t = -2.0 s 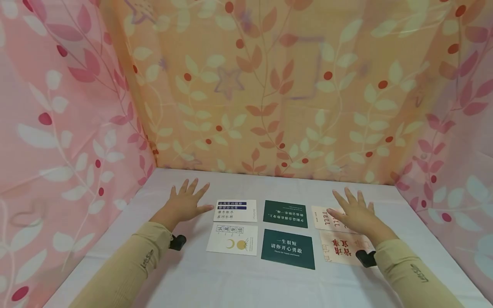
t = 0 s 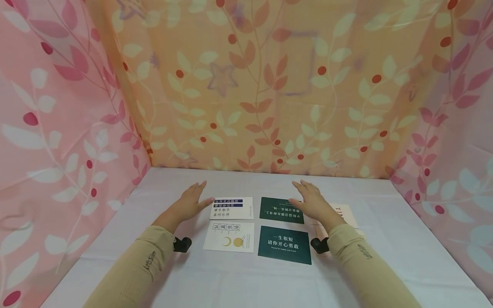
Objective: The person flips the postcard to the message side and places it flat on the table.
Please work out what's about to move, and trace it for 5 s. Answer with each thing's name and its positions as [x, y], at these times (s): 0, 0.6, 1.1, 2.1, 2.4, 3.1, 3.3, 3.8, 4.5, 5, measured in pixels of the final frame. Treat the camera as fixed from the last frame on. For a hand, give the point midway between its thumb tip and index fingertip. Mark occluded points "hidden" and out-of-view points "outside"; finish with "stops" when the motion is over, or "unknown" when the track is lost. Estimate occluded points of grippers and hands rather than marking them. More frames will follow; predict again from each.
left hand: [207, 191] [209, 193] [209, 195] [209, 197] [210, 196] [209, 199] [208, 200] [206, 200] [210, 203] [210, 205]
right hand: [291, 192] [272, 196] [262, 197] [255, 202] [254, 205] stops

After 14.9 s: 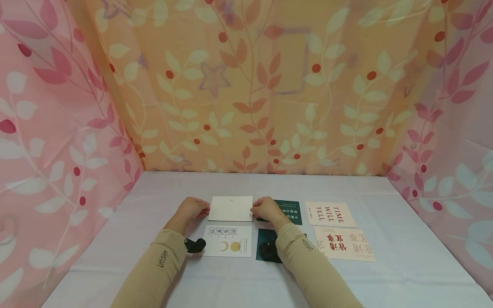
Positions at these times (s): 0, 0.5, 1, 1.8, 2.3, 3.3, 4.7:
left hand: [206, 207] [206, 207] [206, 207] [213, 202] [225, 198] [242, 196] [255, 204]
right hand: [250, 209] [249, 211] [249, 212] [257, 205] [266, 200] [288, 199] [301, 205]

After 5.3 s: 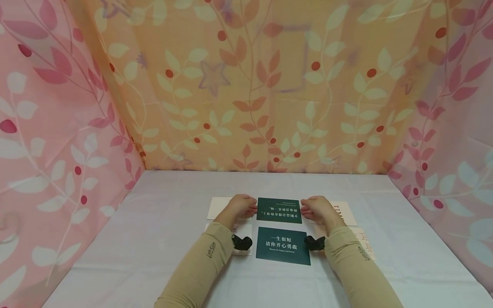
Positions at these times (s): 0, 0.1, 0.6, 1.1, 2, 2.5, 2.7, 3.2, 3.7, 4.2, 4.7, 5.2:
dark green postcard with white back: [279, 210] [279, 210] [279, 210] [280, 208] [279, 207] [279, 205] [279, 205] [279, 204] [278, 202] stops

